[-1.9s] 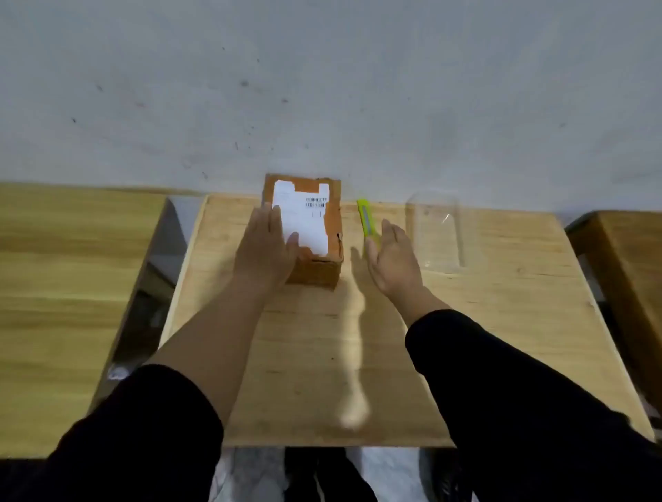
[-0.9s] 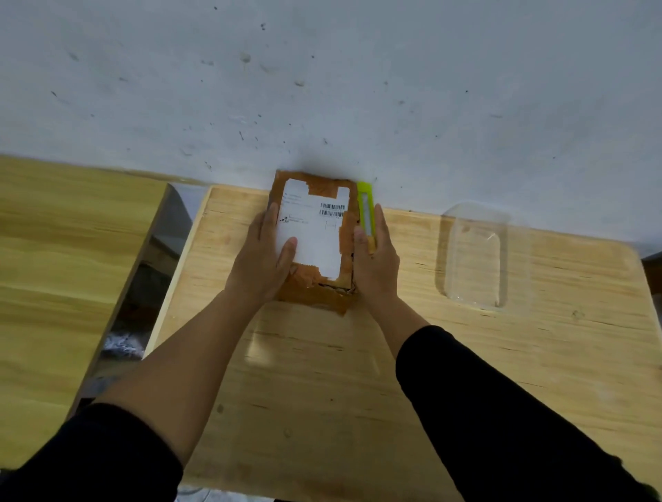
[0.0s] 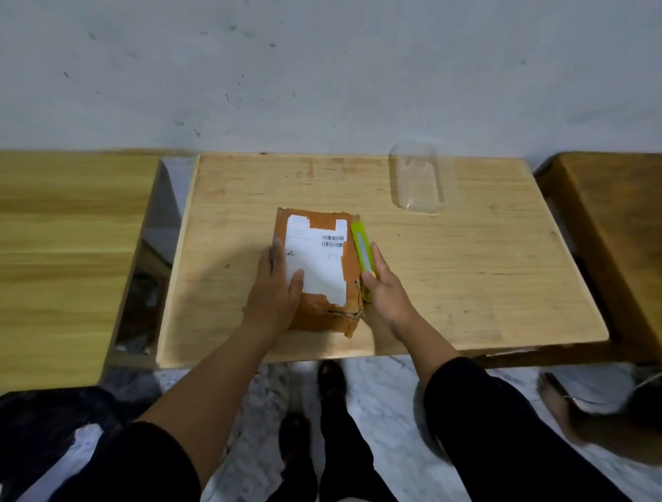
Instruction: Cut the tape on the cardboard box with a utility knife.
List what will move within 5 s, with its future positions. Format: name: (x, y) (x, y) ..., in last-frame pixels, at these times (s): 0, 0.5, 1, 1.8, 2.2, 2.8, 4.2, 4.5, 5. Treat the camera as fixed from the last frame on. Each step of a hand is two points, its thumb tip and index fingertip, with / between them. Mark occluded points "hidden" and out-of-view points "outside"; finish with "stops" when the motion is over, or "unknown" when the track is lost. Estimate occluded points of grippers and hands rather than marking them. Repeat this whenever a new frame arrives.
yellow-green utility knife: (363, 252) (369, 239) (335, 195) (332, 195) (359, 199) (351, 265) (364, 306) (395, 256) (385, 264)
left hand: (299, 267)/(275, 235) (297, 267)/(272, 233) (299, 244)/(273, 218) (303, 240)/(276, 214) (304, 240)/(274, 215) (289, 265)/(274, 235) (286, 270)/(273, 239) stops
right hand: (365, 270)/(373, 240) (372, 245)/(372, 227) (346, 193)/(330, 188) (341, 191)/(323, 188) (368, 193)/(349, 193) (368, 265)/(348, 257) (379, 303)/(354, 297) (404, 259)/(394, 245) (394, 264)/(386, 251)

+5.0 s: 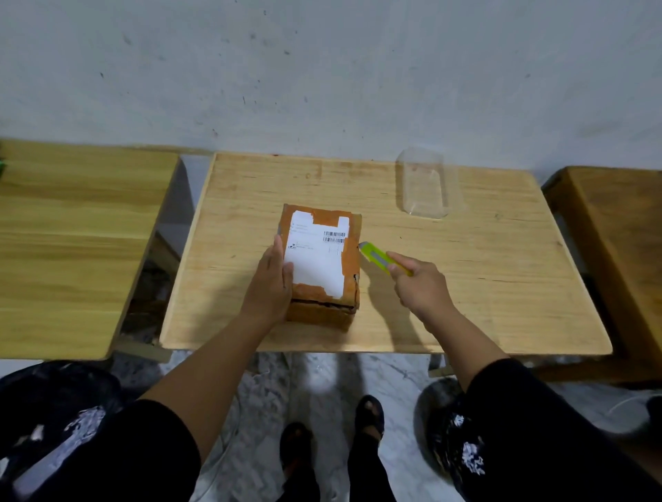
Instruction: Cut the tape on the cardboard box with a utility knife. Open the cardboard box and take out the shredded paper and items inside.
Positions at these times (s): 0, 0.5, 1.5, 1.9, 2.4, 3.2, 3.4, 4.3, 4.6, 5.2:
cardboard box with white label: (319, 264) (318, 264) (318, 263) (318, 263) (319, 262) (323, 261) (319, 262) (342, 255) (344, 246) (343, 239)
yellow-green utility knife: (383, 260) (380, 276) (360, 267) (362, 277) (380, 238) (365, 182) (364, 172) stops
left hand: (290, 261)/(276, 233) (288, 258)/(274, 233) (287, 259)/(275, 233) (287, 259)/(275, 233) (287, 259)/(274, 232) (291, 258)/(282, 234) (298, 276)/(278, 258) (315, 281)/(289, 237) (314, 282)/(289, 237) (337, 285)/(332, 220)
right hand: (391, 261)/(385, 249) (387, 272)/(379, 263) (362, 281)/(366, 256) (364, 296)/(368, 260) (377, 260)/(390, 230) (364, 186)/(363, 175) (340, 210)/(328, 202) (367, 290)/(397, 263) (391, 237)/(406, 217) (351, 285)/(352, 224)

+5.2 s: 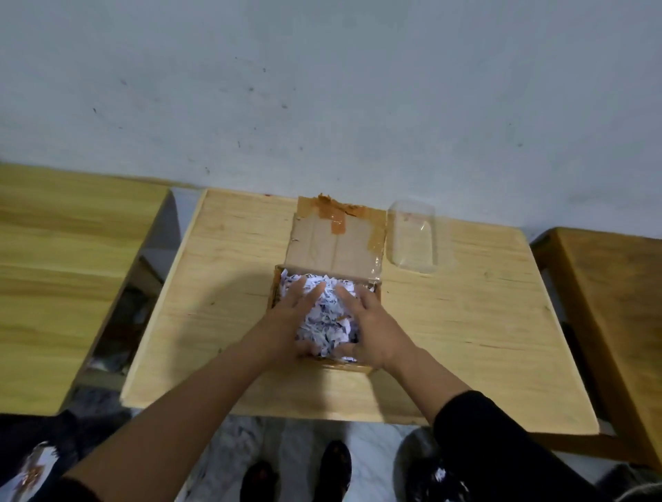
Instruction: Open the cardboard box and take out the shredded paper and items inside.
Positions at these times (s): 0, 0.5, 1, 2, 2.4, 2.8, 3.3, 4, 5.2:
bundle of white shredded paper: (326, 314) (325, 317) (329, 311) (416, 262) (493, 318) (465, 340) (478, 338) (465, 339) (466, 339)
left hand: (318, 346)/(318, 278) (333, 326)/(322, 271) (331, 324)/(319, 270) (389, 278)/(418, 198) (488, 337)/(480, 274) (459, 359)/(452, 304) (478, 347)/(478, 339) (449, 328)/(445, 325) (430, 374)/(430, 339)
right hand: (332, 349)/(338, 282) (337, 332)/(328, 275) (336, 327)/(336, 277) (426, 289)/(443, 216) (499, 339)/(504, 283) (470, 353)/(468, 306) (488, 347)/(478, 337) (478, 334)/(474, 329) (494, 366)/(484, 343)

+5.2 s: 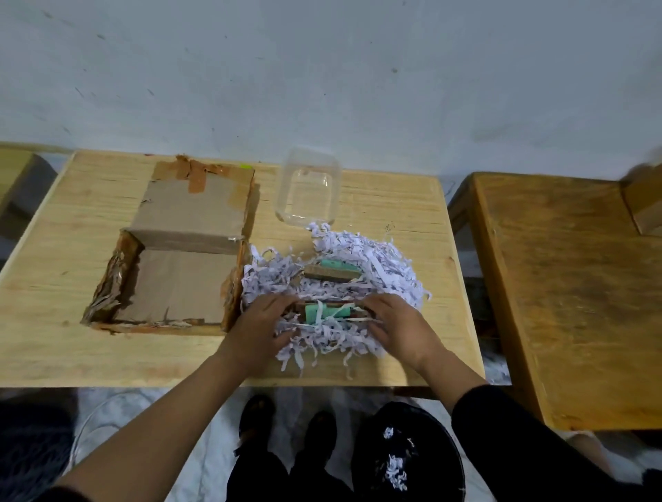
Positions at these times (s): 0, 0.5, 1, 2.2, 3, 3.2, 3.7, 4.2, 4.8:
teal item on cardboard backing: (327, 312) (327, 314) (325, 308) (385, 236) (385, 203) stops
teal item on cardboard backing: (333, 270) (333, 270) (333, 270) (333, 270) (333, 270) (338, 271) (329, 265) (353, 247) (377, 212)
left hand: (297, 332)/(300, 296) (322, 326)/(323, 298) (318, 322)/(315, 295) (325, 320)/(317, 283) (331, 313)/(321, 288) (324, 284)/(321, 266) (308, 273)/(313, 251) (329, 285)/(313, 246) (323, 290)/(317, 269)
right hand: (367, 320)/(361, 296) (342, 312)/(344, 294) (333, 311)/(338, 286) (398, 258)/(416, 239) (397, 216)/(405, 205) (373, 224)/(368, 218) (354, 280)/(356, 255) (379, 259)/(384, 241) (393, 223)/(402, 217)

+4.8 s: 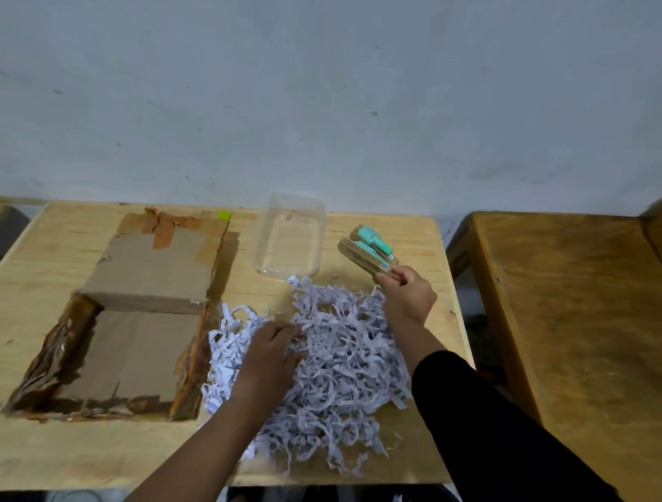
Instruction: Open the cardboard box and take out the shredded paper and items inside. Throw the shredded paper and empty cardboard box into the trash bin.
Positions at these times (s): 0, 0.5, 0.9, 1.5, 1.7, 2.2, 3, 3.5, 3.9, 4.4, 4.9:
bundle of white shredded paper: (316, 367) (319, 368) (312, 369) (343, 351) (389, 360) outside outside outside stops
small clump of paper scraps: hidden hidden hidden hidden hidden (464, 432) (464, 432) (464, 432) (464, 432) (464, 432) (371, 321)
left hand: (302, 351)/(296, 325) (278, 452)/(273, 342) (305, 414)/(302, 322) (337, 364)/(344, 321) (379, 387)/(395, 343) outside outside outside (414, 485)/(398, 455) (286, 380)/(273, 339) (284, 379)/(274, 340)
right hand: (382, 271)/(393, 262) (382, 392)/(385, 297) (312, 401)/(311, 323) (346, 366)/(351, 331) (394, 401)/(402, 356) outside outside outside outside (394, 388)/(430, 358) (322, 333)/(328, 321)

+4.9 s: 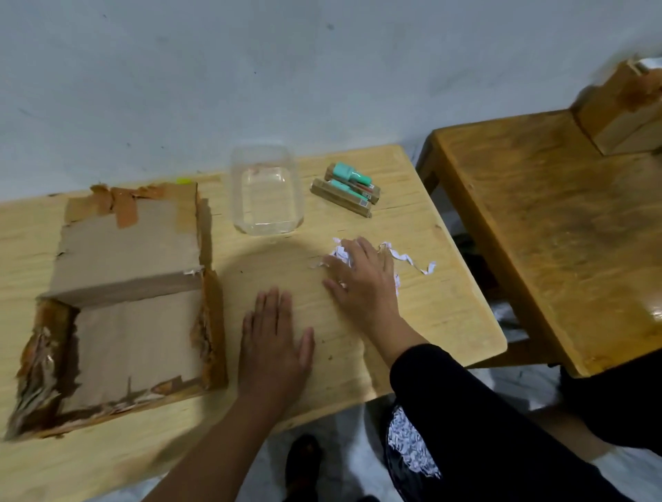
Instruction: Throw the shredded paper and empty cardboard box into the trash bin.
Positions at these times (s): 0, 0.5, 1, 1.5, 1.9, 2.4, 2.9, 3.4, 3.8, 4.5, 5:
cardboard box with white label: (126, 311) (126, 311) (126, 311) (126, 311) (126, 311) (126, 311) (126, 311) (135, 314) (178, 253) outside outside
small clump of paper scraps: (367, 259) (397, 280) (472, 322) (518, 423) hidden hidden hidden hidden hidden hidden hidden
left hand: (306, 329)/(283, 297) (320, 325)/(300, 292) (437, 363)/(426, 335) (446, 367)/(439, 332) (443, 406)/(442, 376) (413, 355)/(384, 323) outside (50, 419)/(34, 367) (79, 378)/(53, 306) outside/(526, 455) outside/(509, 478)
right hand: (329, 278)/(331, 266) (381, 294)/(380, 278) (487, 341)/(482, 332) (538, 439)/(541, 423) (553, 456)/(562, 434) (559, 367)/(572, 316) (208, 355)/(248, 287) (147, 403)/(213, 330) (193, 371)/(255, 298) outside outside

